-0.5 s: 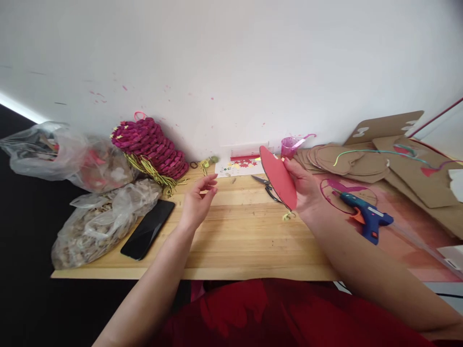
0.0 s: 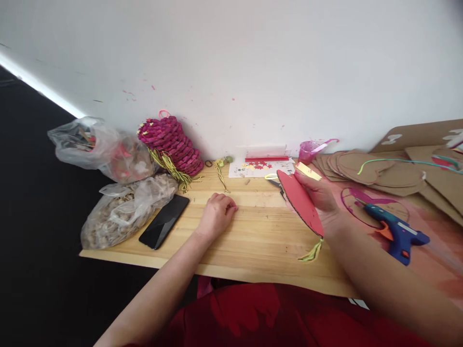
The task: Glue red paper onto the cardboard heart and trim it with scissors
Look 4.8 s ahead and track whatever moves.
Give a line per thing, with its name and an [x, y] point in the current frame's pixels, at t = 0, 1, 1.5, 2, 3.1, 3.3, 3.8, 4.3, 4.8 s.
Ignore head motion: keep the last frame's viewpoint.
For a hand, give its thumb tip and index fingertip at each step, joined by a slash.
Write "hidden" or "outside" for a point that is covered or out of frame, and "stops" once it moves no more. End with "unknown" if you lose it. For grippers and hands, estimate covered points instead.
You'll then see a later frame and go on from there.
red cardboard heart with yellow tassel: [293, 191] [286, 208] [286, 208] [282, 205] [264, 218] [265, 215] [267, 214] [271, 213] [269, 209]
black-handled scissors: [279, 188] [279, 188] [279, 188] [279, 188] [279, 188] [279, 188] [285, 188] [287, 185] [288, 178]
left hand: [234, 207]/[234, 209] [206, 179]/[210, 179] [202, 176]/[205, 177] [92, 129]/[89, 141] [266, 240]/[268, 247] [261, 252]/[259, 268] [260, 229]/[266, 208] [273, 237]/[272, 204] [231, 180]/[233, 182]

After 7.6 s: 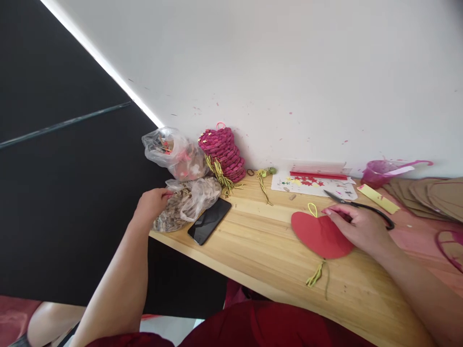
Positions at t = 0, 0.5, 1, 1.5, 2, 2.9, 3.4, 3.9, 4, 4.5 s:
handful of peanut shells: hidden hidden hidden hidden hidden hidden hidden [183, 186] [182, 184] [168, 180]
left hand: [168, 196]/[171, 194] [195, 196]/[200, 199] [188, 204]/[177, 194] [191, 190]/[184, 183] [188, 193]/[180, 187] [188, 188]/[190, 185] [186, 189]/[190, 184] [187, 188]/[187, 181] [187, 186]/[186, 181] [179, 178]/[177, 177]

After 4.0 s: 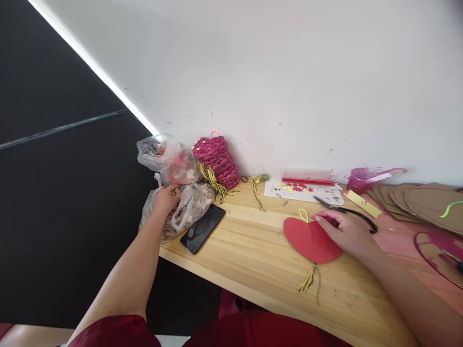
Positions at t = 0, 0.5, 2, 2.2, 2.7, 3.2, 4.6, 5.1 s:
handful of peanut shells: [175, 191] [161, 187] [260, 219] [261, 221] [255, 217] stops
loose piece of yellow cord: [255, 192] [255, 192] [255, 192] [255, 192] [256, 182] [253, 180] [248, 182] [248, 182]
peanut shell: hidden hidden hidden [292, 270] [292, 270] [292, 270] [279, 247] [275, 243]
left hand: [180, 193]/[179, 188] [172, 185]/[170, 184] [266, 225]/[268, 216] [268, 231]/[270, 216] [257, 194]/[257, 190] [245, 185]/[252, 180] [279, 245]/[279, 247] [273, 240]/[275, 239]

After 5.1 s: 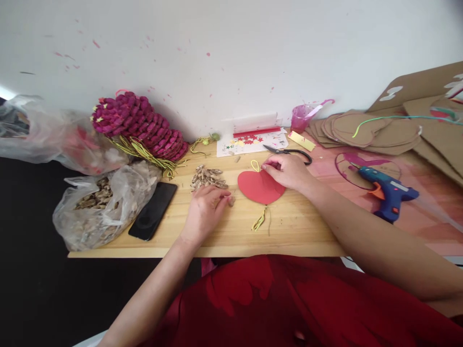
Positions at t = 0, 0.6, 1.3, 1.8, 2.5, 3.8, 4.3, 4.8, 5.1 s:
red cardboard heart with yellow tassel: [261, 186] [262, 188] [268, 194] stops
peanut shell: hidden hidden [195, 209] [205, 213] [206, 215] [213, 212] stops
left hand: [229, 197]/[231, 196] [229, 202]/[232, 205] [189, 208]/[195, 203] [202, 217]/[203, 207] [205, 217]/[206, 213] [198, 214]/[200, 212] [208, 200]/[208, 196] [196, 202]/[198, 201] [194, 203]/[198, 201]

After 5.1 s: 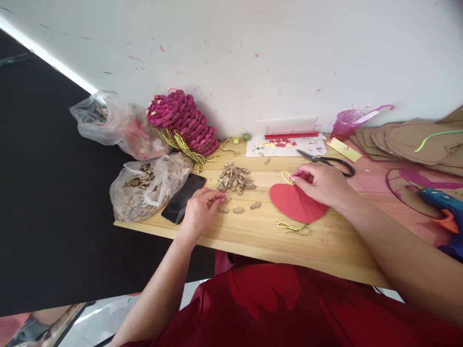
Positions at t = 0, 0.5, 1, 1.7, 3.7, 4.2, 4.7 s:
peanut shell scrap with thin stem: hidden [216, 193] [211, 183] [221, 172] [28, 82] hidden hidden
left hand: [221, 198]/[225, 197] [219, 194]/[219, 192] [212, 183]/[211, 185] [225, 169]/[217, 171] [19, 75]/[40, 82] [215, 160]/[220, 155] [234, 171]/[238, 168]

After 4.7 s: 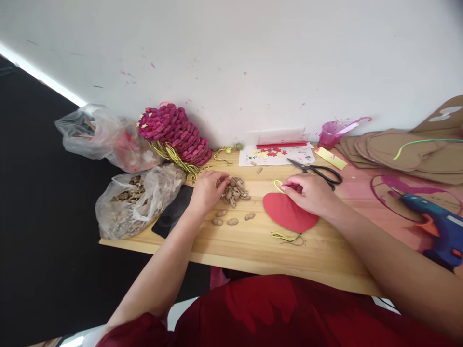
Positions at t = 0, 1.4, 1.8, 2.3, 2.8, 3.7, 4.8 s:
left hand: [227, 182]/[231, 178] [239, 198]/[244, 195] [237, 190]/[238, 187] [250, 199]/[254, 199] [251, 192]/[257, 192] [252, 189]/[254, 190] [263, 190]/[260, 184]

